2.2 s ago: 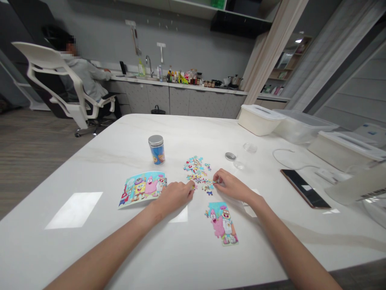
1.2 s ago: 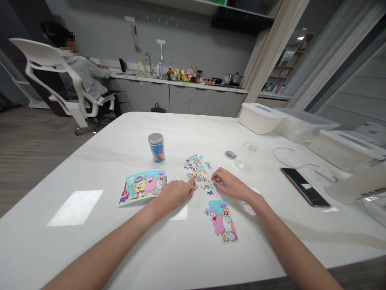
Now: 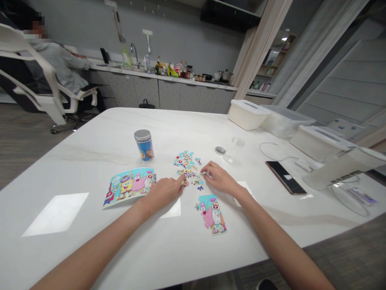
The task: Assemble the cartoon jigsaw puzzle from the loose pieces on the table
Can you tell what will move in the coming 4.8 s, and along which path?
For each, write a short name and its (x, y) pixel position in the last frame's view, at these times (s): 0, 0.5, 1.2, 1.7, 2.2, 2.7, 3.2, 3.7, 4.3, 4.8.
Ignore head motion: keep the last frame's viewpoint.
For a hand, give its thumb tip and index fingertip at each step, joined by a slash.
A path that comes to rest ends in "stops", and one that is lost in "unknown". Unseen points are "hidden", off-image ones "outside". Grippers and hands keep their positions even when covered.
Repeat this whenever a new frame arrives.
right hand: (206, 176)/(201, 174) (208, 174)/(203, 174) (205, 172)/(202, 170) (202, 172)/(199, 172) (205, 167)/(202, 166) (188, 157)/(185, 155) (188, 156)/(186, 154) (188, 155)/(186, 153) (189, 150)/(185, 150) (192, 160)/(193, 160)

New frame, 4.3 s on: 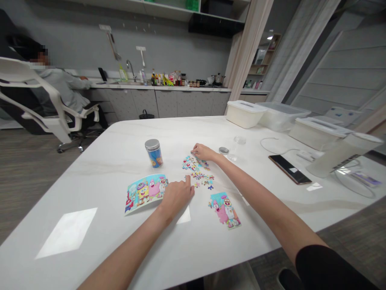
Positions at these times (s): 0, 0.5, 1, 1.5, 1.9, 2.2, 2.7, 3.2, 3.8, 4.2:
light green puzzle piece: hidden hidden hidden (199, 167) (208, 182) (209, 190) (213, 193) (223, 223) (225, 226) (226, 227)
left hand: (190, 186)/(187, 183) (190, 186)/(187, 183) (191, 185)/(187, 183) (190, 186)/(188, 182) (206, 189)/(205, 184) (210, 193)/(208, 190) (213, 198)/(210, 196) (219, 226)/(219, 223) (220, 229)/(222, 226) (224, 229)/(222, 229)
right hand: (195, 154)/(191, 154) (198, 162)/(199, 162) (197, 166)/(200, 164) (200, 167)/(199, 167) (211, 184)/(210, 184) (213, 190)/(211, 190) (215, 192)/(213, 193) (229, 214)/(227, 218) stops

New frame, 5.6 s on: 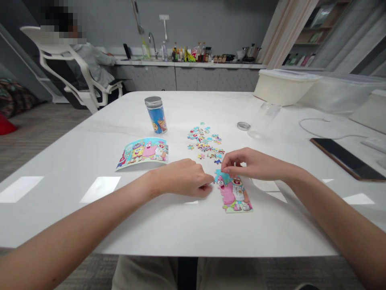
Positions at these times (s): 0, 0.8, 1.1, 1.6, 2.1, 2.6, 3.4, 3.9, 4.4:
dark blue puzzle piece: (218, 162) (218, 162) (218, 162) (218, 162) (219, 161) (231, 155) hidden hidden hidden
pink and yellow puzzle piece: (201, 156) (201, 156) (201, 156) (201, 156) (201, 156) (197, 152) (194, 151) (195, 152) (195, 155)
brown and yellow puzzle piece: hidden hidden hidden hidden hidden (212, 155) (216, 156) (218, 158) (219, 160)
left hand: (206, 184)/(196, 189) (204, 183)/(196, 188) (203, 177)/(192, 181) (202, 169)/(196, 160) (202, 169)/(197, 160) (202, 167)/(193, 160) (200, 166)/(194, 151) (200, 165)/(196, 152) (200, 167)/(196, 159)
right hand: (224, 172)/(224, 176) (224, 158)/(224, 163) (224, 157)/(224, 162) (225, 157)/(219, 155) (224, 162)/(220, 161) (236, 156)/(232, 157) (223, 159)/(216, 158) (223, 159)/(217, 159) (224, 159)/(223, 162)

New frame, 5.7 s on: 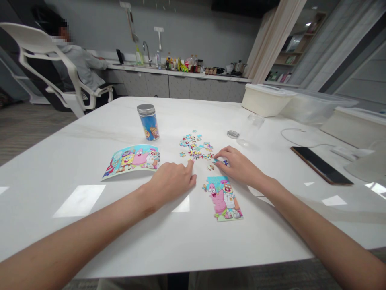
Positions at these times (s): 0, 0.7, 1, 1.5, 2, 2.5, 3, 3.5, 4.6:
turquoise patterned puzzle piece: hidden hidden hidden (208, 157) (208, 159) (208, 160) (209, 160) (210, 160) (216, 158)
left hand: (192, 174)/(188, 166) (191, 174)/(189, 166) (192, 174)/(188, 165) (192, 174)/(188, 166) (192, 174)/(188, 164) (192, 174)/(188, 165) (192, 174)/(188, 165) (192, 174)/(188, 165) (178, 162)/(173, 166)
right hand: (217, 162)/(214, 160) (218, 163)/(215, 160) (217, 162)/(211, 158) (216, 163)/(208, 159) (216, 165)/(205, 164) (212, 169)/(206, 167) (214, 168)/(207, 166) (215, 164)/(207, 164) (216, 157)/(215, 158)

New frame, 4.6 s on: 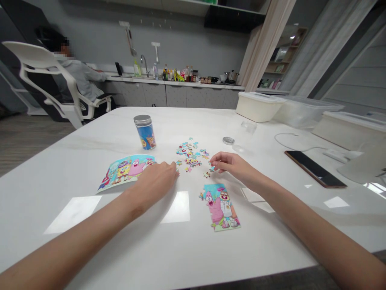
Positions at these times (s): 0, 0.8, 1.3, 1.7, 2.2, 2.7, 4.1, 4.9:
left hand: (175, 171)/(170, 175) (172, 174)/(171, 181) (175, 176)/(174, 178) (178, 174)/(174, 172) (179, 174)/(175, 170) (179, 175)/(176, 169) (178, 176)/(178, 171) (177, 176)/(175, 174)
right hand: (212, 164)/(211, 165) (213, 166)/(205, 167) (212, 169)/(204, 166) (210, 170)/(205, 171) (210, 172)/(206, 172) (210, 174)/(204, 171) (212, 169)/(209, 169) (220, 157)/(215, 159)

